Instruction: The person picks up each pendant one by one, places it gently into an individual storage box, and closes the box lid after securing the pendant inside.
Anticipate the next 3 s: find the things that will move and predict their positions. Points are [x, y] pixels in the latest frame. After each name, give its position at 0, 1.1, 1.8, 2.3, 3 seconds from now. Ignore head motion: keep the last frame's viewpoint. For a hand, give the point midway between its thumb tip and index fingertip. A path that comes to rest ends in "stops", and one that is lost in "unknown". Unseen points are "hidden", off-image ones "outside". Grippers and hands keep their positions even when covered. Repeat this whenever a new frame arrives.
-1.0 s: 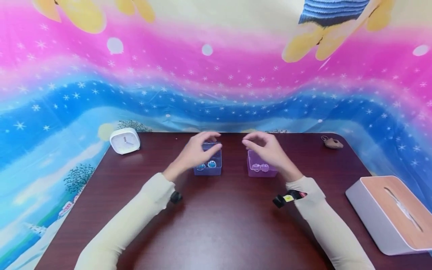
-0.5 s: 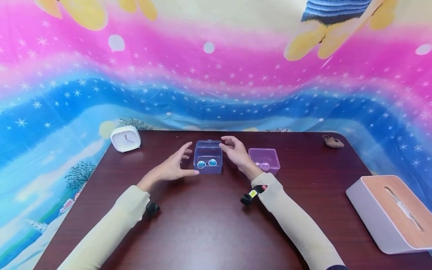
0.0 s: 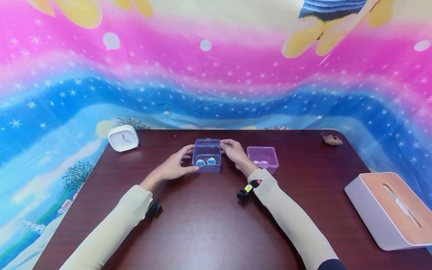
right hand: [217, 143] [214, 142] [209, 149] stops

